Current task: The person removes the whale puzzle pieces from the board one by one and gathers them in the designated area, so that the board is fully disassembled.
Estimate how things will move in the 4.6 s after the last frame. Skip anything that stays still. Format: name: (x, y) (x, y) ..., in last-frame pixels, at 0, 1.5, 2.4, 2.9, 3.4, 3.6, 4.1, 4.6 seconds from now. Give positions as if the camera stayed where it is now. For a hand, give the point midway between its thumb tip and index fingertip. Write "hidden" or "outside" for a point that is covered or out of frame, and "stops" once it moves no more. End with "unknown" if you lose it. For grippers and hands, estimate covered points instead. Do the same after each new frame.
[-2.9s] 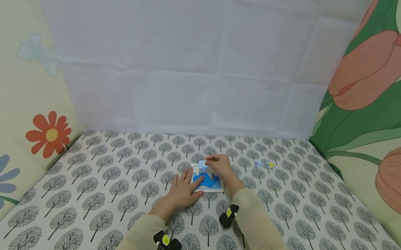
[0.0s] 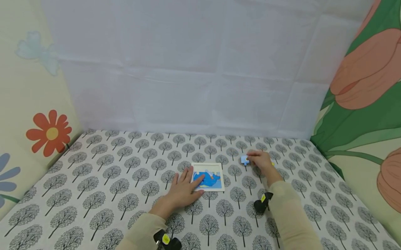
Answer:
right hand: (234, 155) (235, 156) (233, 151) (226, 154) (218, 158) (216, 161) (211, 165) (208, 169)

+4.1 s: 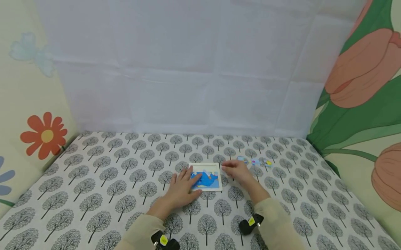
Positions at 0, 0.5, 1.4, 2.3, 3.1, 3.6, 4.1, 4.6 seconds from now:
left hand: (189, 180) (192, 183) (194, 186) unknown
right hand: (209, 165) (206, 169) (203, 173) stops

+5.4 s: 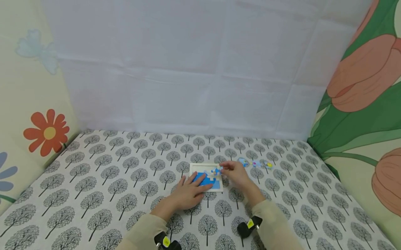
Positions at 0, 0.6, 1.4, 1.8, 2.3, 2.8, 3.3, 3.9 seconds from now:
blue puzzle piece with whale tail: (217, 172) (224, 167) (239, 163) (248, 161) (259, 161) (268, 163) (272, 167) (274, 172)
right hand: (207, 167) (214, 164) (229, 159) (237, 158) (249, 157) (257, 158) (262, 162) (263, 167)

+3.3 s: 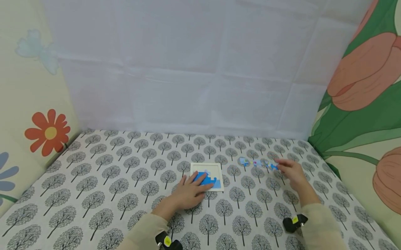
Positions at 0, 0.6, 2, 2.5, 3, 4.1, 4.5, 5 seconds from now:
blue puzzle piece with whale tail: (273, 167) (274, 171) (274, 175) stops
right hand: (263, 162) (263, 166) (263, 170) (263, 170) (263, 170) (263, 166) (259, 161) (250, 156)

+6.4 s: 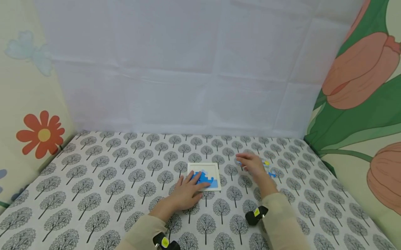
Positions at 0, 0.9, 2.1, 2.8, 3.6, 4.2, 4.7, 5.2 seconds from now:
right hand: (223, 156) (203, 160) (194, 169) stops

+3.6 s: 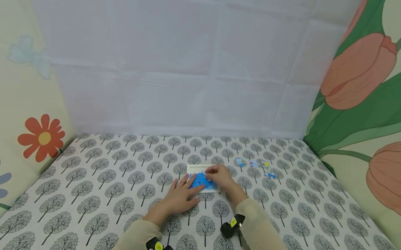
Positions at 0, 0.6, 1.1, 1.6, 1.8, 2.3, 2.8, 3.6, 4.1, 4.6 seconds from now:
bright blue puzzle piece with whale body: (202, 178) (202, 177) (202, 176) (203, 175) (203, 175) (208, 172) (216, 167) (228, 165) (240, 165) (247, 163)
right hand: (192, 172) (192, 172) (193, 172) (194, 171) (195, 170) (198, 167) (206, 163) (218, 161) (229, 160) (236, 159)

